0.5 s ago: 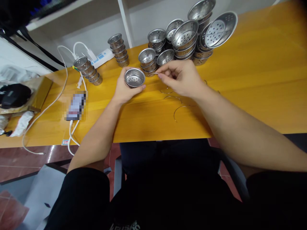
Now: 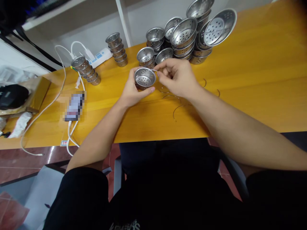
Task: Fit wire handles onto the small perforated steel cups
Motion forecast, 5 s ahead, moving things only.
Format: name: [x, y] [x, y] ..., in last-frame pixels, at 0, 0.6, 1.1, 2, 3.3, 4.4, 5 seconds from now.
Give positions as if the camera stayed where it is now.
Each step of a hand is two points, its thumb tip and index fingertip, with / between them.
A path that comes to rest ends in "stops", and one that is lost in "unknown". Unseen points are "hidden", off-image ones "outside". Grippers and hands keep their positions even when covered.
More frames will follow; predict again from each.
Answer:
small perforated steel cup: [145, 79] [146, 80] [149, 82] [150, 83] [149, 85] [146, 82] [145, 81]
curved wire handle: [156, 72] [156, 73] [155, 74] [154, 77] [151, 86] [146, 86] [145, 86]
left hand: [150, 91]/[142, 69] [154, 91]/[145, 72] [157, 96]/[148, 74] [160, 95]/[149, 76] [157, 96]/[150, 80] [151, 97]/[145, 73] [154, 93]/[145, 75]
right hand: [147, 76]/[152, 74] [147, 78]/[152, 77] [147, 76]/[152, 76] [145, 77]/[151, 77] [147, 89]/[157, 84] [148, 94]/[147, 88] [146, 92]/[150, 85]

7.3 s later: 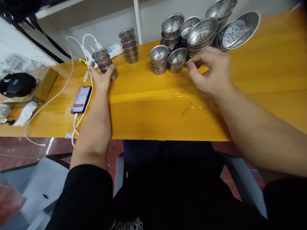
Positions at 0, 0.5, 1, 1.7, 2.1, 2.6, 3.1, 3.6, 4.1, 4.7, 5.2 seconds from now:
small perforated steel cup: hidden [99, 67] [95, 63] [160, 84] [145, 74] [148, 77] [149, 78] [149, 80] [150, 80] [151, 78] [149, 79]
small perforated steel cup: hidden [96, 60] [91, 55] [168, 80] [182, 75] [180, 79] stops
curved wire handle: hidden hidden hidden hidden hidden [198, 90] [198, 90] [193, 90] [189, 91] [189, 80] [179, 76]
right hand: [185, 66]/[185, 69] [189, 65]/[186, 68] [187, 67]/[185, 68] [158, 92]/[158, 70] [175, 81]/[175, 63] [189, 81]/[191, 74] unknown

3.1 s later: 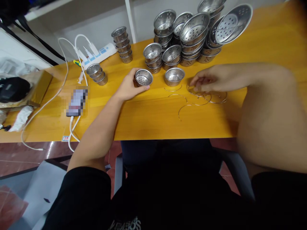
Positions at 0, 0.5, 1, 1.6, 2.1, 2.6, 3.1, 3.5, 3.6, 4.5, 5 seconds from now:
small perforated steel cup: [143, 78] [144, 79] [145, 80] [145, 77] [143, 78] [150, 76] [155, 78] [155, 81] stops
curved wire handle: [189, 88] [187, 88] [183, 89] [181, 78] [171, 74] [170, 68] [168, 70] stops
left hand: [150, 90]/[143, 72] [150, 92]/[144, 73] [149, 92]/[144, 74] [150, 91]/[145, 71] [153, 91]/[145, 72] [156, 89]/[151, 66] [163, 90]/[156, 67] [164, 93]/[156, 70] [163, 92]/[157, 68] [164, 97]/[157, 72] [166, 97]/[157, 72]

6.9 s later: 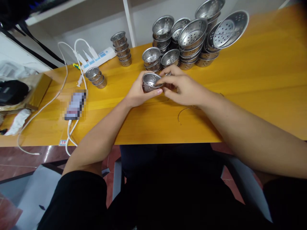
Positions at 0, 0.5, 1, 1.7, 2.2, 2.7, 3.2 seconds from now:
small perforated steel cup: [152, 82] [152, 81] [156, 74] [158, 76] [167, 55] [152, 48] [152, 50]
curved wire handle: [153, 86] [153, 86] [157, 80] [159, 78] hidden hidden hidden
left hand: [160, 96]/[155, 75] [159, 96]/[155, 74] [157, 89]/[152, 71] [154, 87]/[152, 74] [151, 87]/[148, 81] [152, 88]/[148, 83] [152, 88]/[149, 84]
right hand: [155, 96]/[156, 89] [155, 95]/[157, 86] [160, 86]/[162, 79] [162, 81]/[164, 79] [166, 66]/[171, 64] [157, 55]/[153, 56] [163, 64]/[159, 65]

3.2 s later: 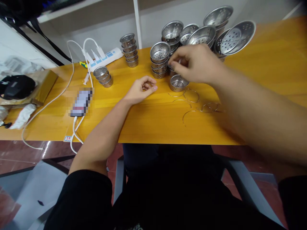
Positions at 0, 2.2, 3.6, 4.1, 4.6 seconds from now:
small perforated steel cup: [179, 83] [154, 85] [152, 83] [157, 81] [159, 82]
curved wire handle: hidden [186, 102] [183, 79] [172, 72] [168, 76]
left hand: [157, 89]/[155, 85] [160, 95]/[154, 77] [159, 97]/[152, 77] [161, 91]/[157, 70] [167, 94]/[158, 73]
right hand: [170, 67]/[166, 67] [190, 101]/[189, 104] [171, 78]/[176, 76] [167, 71]/[166, 74] [161, 78]/[160, 74]

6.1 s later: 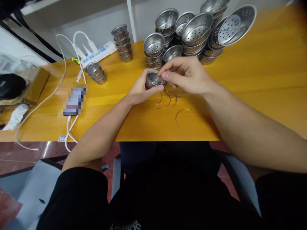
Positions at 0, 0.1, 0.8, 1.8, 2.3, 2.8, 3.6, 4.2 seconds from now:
small perforated steel cup: [154, 80] [154, 80] [155, 81] [151, 75] [170, 55] [172, 50] stops
curved wire handle: [159, 80] [157, 83] [155, 84] [152, 80] [170, 61] hidden hidden hidden
left hand: [159, 92]/[158, 74] [159, 92]/[158, 74] [162, 92]/[158, 73] [156, 86]/[153, 66] [157, 82]/[152, 66] [155, 84]/[152, 68] [157, 84]/[153, 71] [158, 86]/[153, 72]
right hand: [152, 74]/[155, 78] [153, 84]/[160, 81] [154, 89]/[163, 82] [155, 85]/[156, 79] [166, 67]/[170, 63] [168, 60]/[171, 58] [168, 55]/[168, 56] [174, 59]/[171, 54]

